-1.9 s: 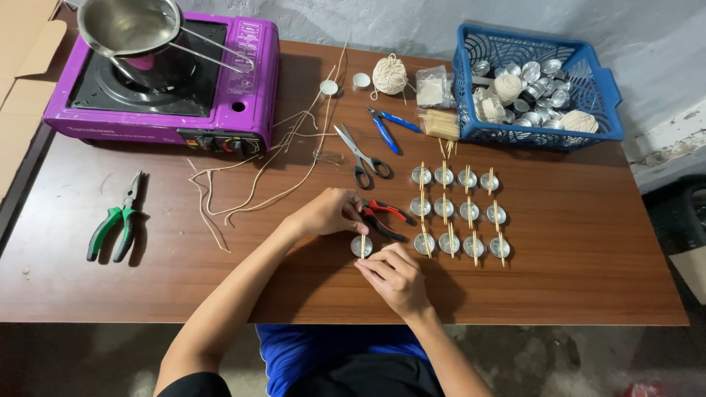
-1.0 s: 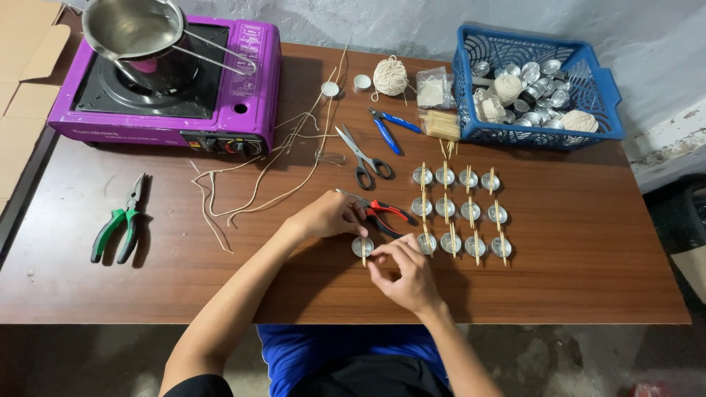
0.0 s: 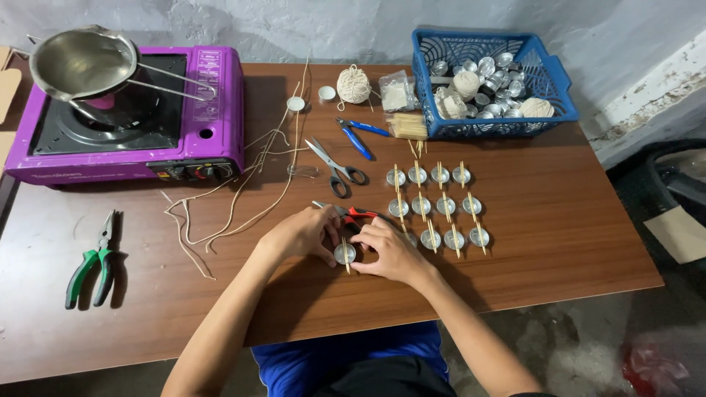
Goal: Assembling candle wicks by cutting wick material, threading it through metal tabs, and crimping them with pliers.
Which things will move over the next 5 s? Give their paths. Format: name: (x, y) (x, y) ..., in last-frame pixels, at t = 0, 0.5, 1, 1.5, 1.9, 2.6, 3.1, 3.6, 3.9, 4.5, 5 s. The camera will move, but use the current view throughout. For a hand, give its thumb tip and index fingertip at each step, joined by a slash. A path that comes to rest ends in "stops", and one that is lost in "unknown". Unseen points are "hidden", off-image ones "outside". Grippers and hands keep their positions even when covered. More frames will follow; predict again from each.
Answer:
metal tealight cup with wooden wick holder: (345, 254) (355, 247) (479, 181) (496, 167) (491, 169) stops
empty metal tealight cup: hidden hidden hidden hidden hidden hidden hidden (482, 51) (397, 176) (344, 244) (344, 244)
red and black pliers: (353, 216) (353, 216) (360, 208) (373, 201) (370, 204) (375, 207) (372, 205) (371, 197) (362, 189) (352, 207) (354, 213)
left hand: (332, 267)/(335, 228) (330, 269)/(333, 231) (359, 230)/(345, 222) (366, 215)/(358, 212) (360, 217)/(354, 214) (365, 207)/(357, 210) (364, 207)/(356, 207) (360, 197)/(344, 202) (337, 192)/(322, 178) (294, 172)/(294, 149) (300, 176)/(296, 164)
right hand: (355, 268)/(355, 246) (364, 259)/(362, 241) (484, 194)/(486, 176) (502, 179)/(502, 162) (498, 183)/(496, 165) (492, 67)/(485, 66) (467, 70)/(467, 71) (465, 62)/(469, 68) (395, 193)/(394, 189) (355, 229)/(355, 202) (361, 195)/(360, 178)

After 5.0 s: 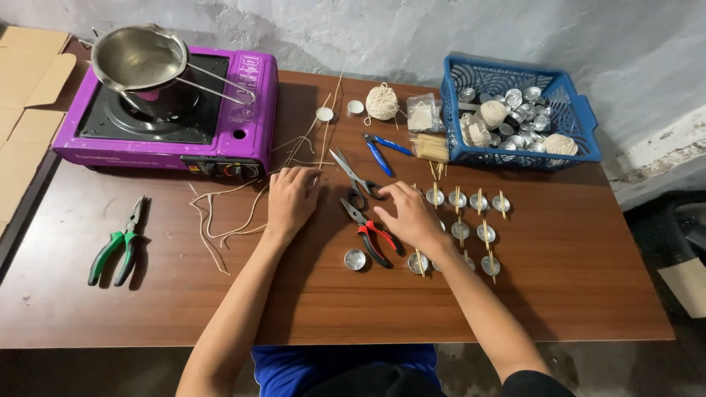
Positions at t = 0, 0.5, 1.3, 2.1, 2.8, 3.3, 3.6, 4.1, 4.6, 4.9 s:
small coil of thin wire: (317, 182) (339, 188) (342, 189) (328, 188) (319, 183) stops
blue wire cutters: (382, 148) (382, 148) (382, 148) (382, 148) (380, 146) (380, 147) (379, 148) (371, 203) (365, 202) (365, 202)
left hand: (321, 185)/(319, 174) (348, 193)/(339, 181) (355, 199)/(345, 191) (345, 195)/(336, 187) (334, 187)/(324, 183) (331, 186)/(322, 182) (331, 185)/(322, 183) (331, 186)/(323, 183) (335, 187)/(324, 184) (336, 188)/(326, 184)
right hand: (378, 212)/(379, 195) (351, 186)/(349, 176) (354, 195)/(349, 188) (355, 189)/(355, 183) (379, 170)/(393, 147) (378, 162)/(399, 140) (379, 163)/(395, 141) (365, 210)/(371, 197) (359, 207)/(366, 201) (360, 206)/(368, 203)

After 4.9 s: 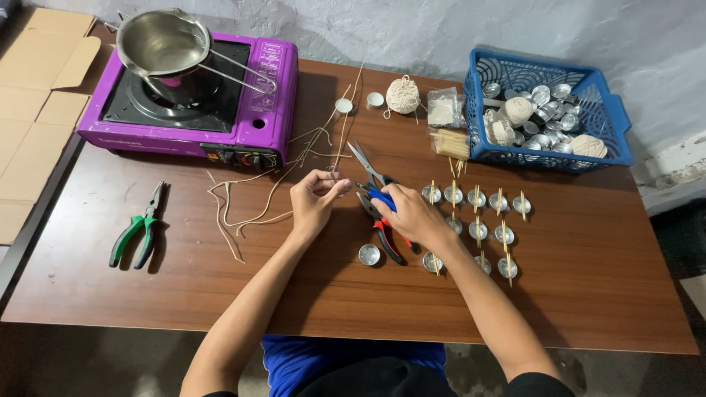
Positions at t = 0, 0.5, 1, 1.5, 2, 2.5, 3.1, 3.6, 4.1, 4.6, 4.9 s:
small coil of thin wire: (333, 175) (335, 175) (334, 174) (349, 175) stops
blue wire cutters: (379, 197) (382, 199) (390, 193) (389, 206) (391, 147) stops
left hand: (351, 182)/(341, 177) (350, 184)/(340, 176) (348, 182)/(332, 161) (364, 191)/(360, 187) (323, 165)/(323, 167) (345, 181)/(337, 170) (358, 197)/(334, 177) (359, 198)/(340, 179) (356, 195)/(339, 177) stops
right hand: (375, 201)/(382, 199) (378, 203)/(387, 205) (386, 201)/(398, 195) (385, 217)/(400, 203) (381, 160)/(398, 151) (377, 156)/(395, 142) (357, 194)/(352, 189) (365, 177)/(364, 160) (435, 136)/(433, 137) stops

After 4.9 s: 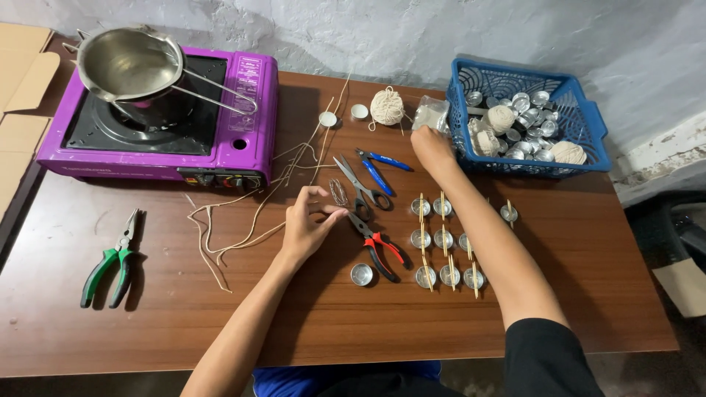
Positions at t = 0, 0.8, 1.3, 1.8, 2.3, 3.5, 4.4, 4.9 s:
pair of wooden toothpicks: hidden hidden hidden (369, 202) (361, 221) (360, 219) (363, 223) (365, 223)
left hand: (345, 212)/(325, 195) (346, 214)/(327, 197) (347, 214)/(334, 197) (349, 206)/(345, 199) (363, 223)/(358, 217) (365, 222)/(353, 208) (363, 222)/(361, 215) (366, 220)/(366, 215)
right hand: (422, 145)/(422, 149) (416, 141)/(419, 145) (404, 147)/(409, 147) (372, 184)/(369, 184) (365, 205)/(363, 199) (366, 223)/(363, 214) (364, 221)/(365, 215) (370, 223)/(367, 213)

